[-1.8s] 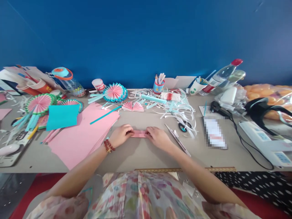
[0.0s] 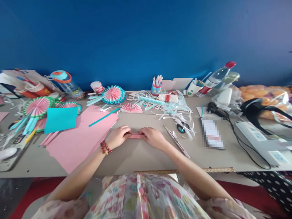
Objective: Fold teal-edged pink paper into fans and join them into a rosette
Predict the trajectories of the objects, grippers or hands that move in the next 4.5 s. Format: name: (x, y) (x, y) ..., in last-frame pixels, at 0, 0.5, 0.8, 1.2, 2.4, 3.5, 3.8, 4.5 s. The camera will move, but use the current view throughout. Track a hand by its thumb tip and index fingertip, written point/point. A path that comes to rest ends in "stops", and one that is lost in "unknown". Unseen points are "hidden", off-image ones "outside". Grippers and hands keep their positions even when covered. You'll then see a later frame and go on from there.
left hand: (131, 133)/(131, 136) (131, 132)/(131, 134) (132, 134)/(131, 135) (132, 134)/(131, 136) (130, 136)/(138, 135) (133, 135)/(131, 136) (133, 136)/(131, 136) (129, 136)/(138, 135)
right hand: (141, 135)/(141, 135) (142, 134)/(141, 135) (141, 134)/(141, 135) (141, 134)/(141, 135) (149, 133)/(150, 136) (148, 135)/(149, 135) (148, 135)/(149, 135) (152, 135)/(155, 136)

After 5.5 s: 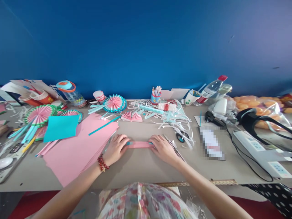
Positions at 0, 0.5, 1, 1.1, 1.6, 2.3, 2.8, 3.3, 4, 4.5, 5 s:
teal-edged pink pleated paper: (140, 145) (142, 146) (145, 140) (142, 141) (139, 143) (143, 146) (141, 147) (137, 150) (138, 151) (137, 155) (141, 155)
left hand: (127, 145)/(131, 141) (137, 148)/(138, 146) (142, 145)/(140, 135) (140, 145)/(139, 131) (130, 142)/(132, 143) (133, 143)/(131, 147) (135, 145)/(134, 148) (137, 152)/(138, 150) (136, 152)/(138, 154) (135, 153)/(136, 158) (131, 152)/(133, 157)
right hand: (151, 146)/(149, 143) (151, 146)/(149, 141) (148, 143)/(144, 141) (147, 143)/(143, 141) (147, 144)/(146, 143) (150, 147)/(150, 148) (143, 150)/(142, 147) (141, 151)/(140, 152) (141, 152)/(140, 154) (141, 154)/(141, 160) (141, 156)/(143, 157)

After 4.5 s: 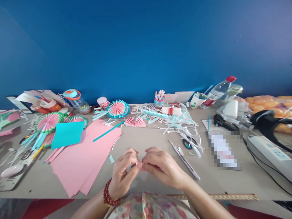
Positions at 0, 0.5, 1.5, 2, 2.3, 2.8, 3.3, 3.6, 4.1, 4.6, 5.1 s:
teal-edged pink pleated paper: (141, 165) (144, 165) (145, 165) (146, 166) (146, 166) (149, 168) (148, 170) (148, 167) (152, 167) (151, 168) (149, 168)
left hand: (138, 163)/(139, 169) (134, 162)/(136, 167) (141, 164)/(143, 167) (135, 163)/(138, 167) (139, 166)/(144, 163) (141, 166)/(147, 169) (142, 167)/(147, 172) (143, 164)/(149, 167) (142, 164)/(149, 169) (140, 166)/(147, 171) (139, 165)/(146, 170)
right hand: (144, 164)/(145, 171) (144, 167)/(147, 167) (146, 166)/(148, 167) (148, 168)/(150, 168) (150, 166)/(152, 169) (150, 169)/(154, 170) (152, 170)/(155, 175) (151, 165)/(155, 172) (152, 171)/(154, 169) (153, 170)/(155, 172) (156, 170)/(152, 168)

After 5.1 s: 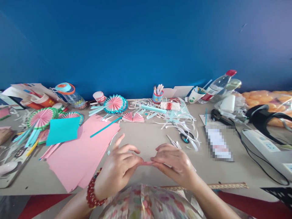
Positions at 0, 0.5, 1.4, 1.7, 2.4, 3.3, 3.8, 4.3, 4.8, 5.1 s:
teal-edged pink pleated paper: (148, 163) (149, 152) (143, 144) (143, 143) (143, 152) stops
left hand: (138, 160)/(145, 165) (138, 154)/(141, 157) (138, 147)/(143, 145) (135, 145)/(137, 147) (132, 153)/(134, 156) (132, 147)/(132, 150) (132, 148)/(131, 150) (131, 148)/(131, 147) (131, 147)/(129, 139) (131, 148)/(135, 143)
right hand: (154, 165)/(151, 163) (153, 161)/(153, 144) (147, 145)/(146, 147) (150, 145)/(148, 145) (157, 156)/(153, 155) (152, 151)/(154, 153) stops

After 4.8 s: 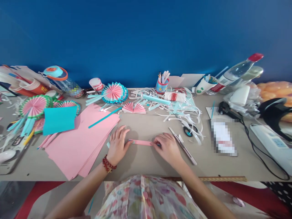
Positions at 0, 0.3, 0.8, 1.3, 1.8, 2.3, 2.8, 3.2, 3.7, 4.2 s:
left hand: (131, 139)/(129, 131) (131, 140)/(135, 135) (131, 140)/(135, 137) (130, 139)/(133, 132) (131, 139)/(133, 130) (131, 139)/(131, 127) (135, 144)/(136, 130) (148, 169)/(148, 140) (140, 168)/(140, 140) (136, 158)/(137, 138)
right hand: (153, 142)/(156, 145) (153, 142)/(156, 145) (152, 142)/(156, 145) (155, 142)/(156, 144) (156, 142)/(156, 139) (157, 144)/(152, 138) (149, 159)/(147, 141) (148, 159)/(147, 141) (148, 162)/(145, 145) (150, 159)/(148, 141)

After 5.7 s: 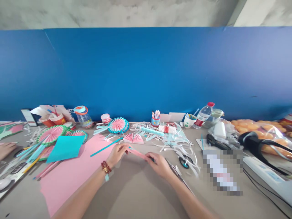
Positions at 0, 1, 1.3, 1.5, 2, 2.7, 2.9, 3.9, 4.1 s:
teal-edged pink pleated paper: (139, 154) (151, 142) (147, 147) (142, 153) (139, 159) (150, 145) (148, 147) (145, 162) (145, 164)
small pink paper fan: (134, 139) (145, 158) (145, 159) (143, 161) (136, 153) (144, 158) (145, 160) hidden hidden
left hand: (129, 145)/(132, 147) (140, 158)/(141, 157) (140, 154)/(141, 151) (140, 154)/(142, 156) (140, 155)/(143, 159) (136, 162)/(143, 155) (137, 162)/(142, 160) (135, 162)/(139, 165) (134, 162)/(140, 162)
right hand: (147, 157)/(146, 161) (157, 149)/(155, 150) (153, 153)/(151, 152) (148, 160)/(147, 158) (146, 161)/(145, 159) (155, 152)/(153, 153) (153, 154)/(152, 153) (153, 169)/(143, 158) (151, 171)/(143, 156)

